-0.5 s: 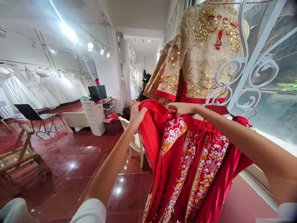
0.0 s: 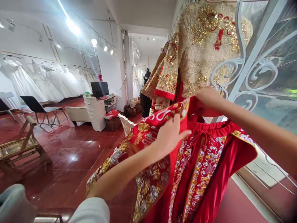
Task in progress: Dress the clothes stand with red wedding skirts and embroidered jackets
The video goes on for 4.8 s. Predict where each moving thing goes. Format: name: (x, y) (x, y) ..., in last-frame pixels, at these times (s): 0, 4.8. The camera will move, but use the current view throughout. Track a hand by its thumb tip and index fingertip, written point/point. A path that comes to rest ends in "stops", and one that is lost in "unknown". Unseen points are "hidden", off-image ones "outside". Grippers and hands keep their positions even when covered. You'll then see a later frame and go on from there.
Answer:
red embroidered jacket: (144, 152) (157, 137)
left hand: (189, 132)/(179, 121) (173, 117)/(177, 116)

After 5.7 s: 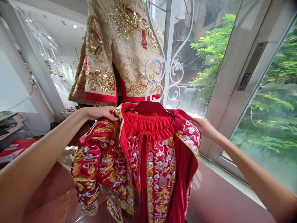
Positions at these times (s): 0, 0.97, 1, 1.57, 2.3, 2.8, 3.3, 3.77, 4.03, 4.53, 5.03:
red embroidered jacket: (111, 158) (121, 161) (121, 161) (128, 164) (127, 154) (128, 156) (132, 158) (127, 160) (126, 160) (126, 151) (127, 149)
left hand: (116, 121)/(121, 118) (124, 119)/(121, 115) (123, 120)/(122, 116) (127, 123)/(131, 120) (131, 107)/(123, 113) (134, 114)/(131, 116) (135, 116)/(132, 114) (138, 122)/(128, 109) (159, 128)/(153, 111) (181, 125)/(173, 118) (176, 126)/(175, 120)
right hand: (188, 123)/(187, 126) (199, 144)/(195, 151) (201, 146)/(197, 153) (204, 155)/(200, 156) (188, 118)/(188, 125) (194, 105)/(196, 111) (182, 119)/(189, 117) (186, 122)/(184, 123) (184, 123)/(181, 123) (184, 122)/(183, 117) (196, 89)/(192, 87)

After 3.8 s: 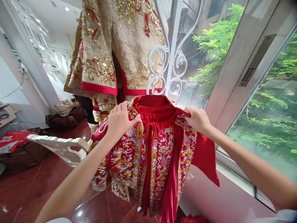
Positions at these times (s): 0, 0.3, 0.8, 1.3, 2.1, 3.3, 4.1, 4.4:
red embroidered jacket: (128, 152) (126, 153) (126, 144) (128, 141) (146, 147) (142, 152) (158, 166) (160, 158)
left hand: (139, 115)/(129, 102) (160, 122)/(154, 105) (182, 119)/(174, 112) (177, 120)/(176, 114) unknown
right hand: (187, 116)/(185, 117) (185, 117)/(182, 117) (185, 116)/(184, 111) (200, 82)/(196, 80) (171, 128)/(160, 119) (178, 139)/(179, 136) (162, 154)/(166, 162) (182, 106)/(180, 98)

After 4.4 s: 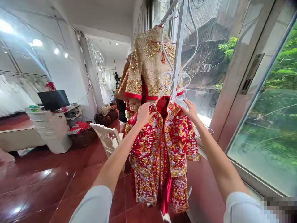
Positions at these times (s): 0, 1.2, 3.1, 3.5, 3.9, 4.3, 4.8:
red embroidered jacket: (162, 139) (162, 143) (159, 136) (161, 135) stops
left hand: (155, 113)/(151, 105) (154, 99)/(151, 105) (153, 169)/(153, 170) (159, 178)/(159, 178) (163, 177)/(163, 177) stops
right hand: (181, 108)/(181, 103) (174, 106)/(180, 115) unknown

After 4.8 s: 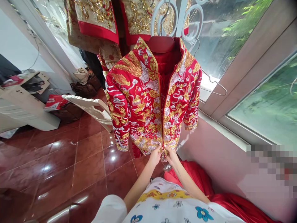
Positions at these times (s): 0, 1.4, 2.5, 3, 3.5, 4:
red embroidered jacket: (158, 99) (157, 100) (152, 104) (157, 106) stops
right hand: (164, 146)/(165, 144) (163, 146)/(165, 149) (159, 67)/(158, 69) (192, 60)/(191, 70) (192, 60)/(190, 62) (195, 61)/(191, 71)

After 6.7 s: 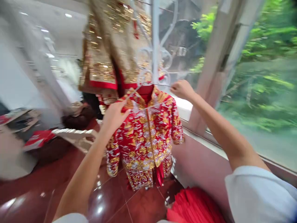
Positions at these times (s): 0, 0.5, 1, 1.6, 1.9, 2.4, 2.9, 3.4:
red pleated skirt: (195, 206) (195, 206) outside outside outside outside outside outside
right hand: (170, 90)/(170, 93) (253, 208)/(254, 200) unknown

